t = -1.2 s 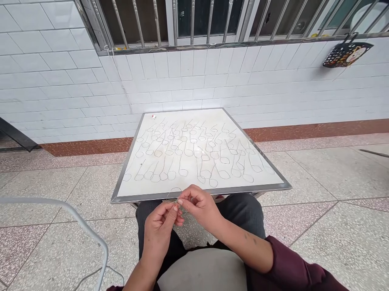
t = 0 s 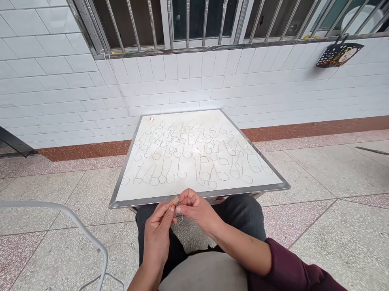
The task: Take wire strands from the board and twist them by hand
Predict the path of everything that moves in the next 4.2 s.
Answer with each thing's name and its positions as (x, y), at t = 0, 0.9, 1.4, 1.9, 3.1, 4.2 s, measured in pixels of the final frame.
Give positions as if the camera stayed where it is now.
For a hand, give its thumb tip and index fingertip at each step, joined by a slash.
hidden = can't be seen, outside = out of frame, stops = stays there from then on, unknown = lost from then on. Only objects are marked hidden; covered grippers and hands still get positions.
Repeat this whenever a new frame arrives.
thin looped wire strand: (176, 207) (175, 210) (176, 208) (181, 207) (175, 207) (189, 176)
left hand: (174, 207)/(175, 197) (177, 211)/(176, 203) (180, 216)/(182, 207) (185, 216)/(187, 205) (173, 203)/(170, 192) (172, 201)/(173, 194)
right hand: (176, 210)/(181, 203) (174, 215)/(178, 206) (181, 206)/(174, 208) (182, 198)/(179, 203) (176, 211)/(178, 209) (189, 177)/(191, 178)

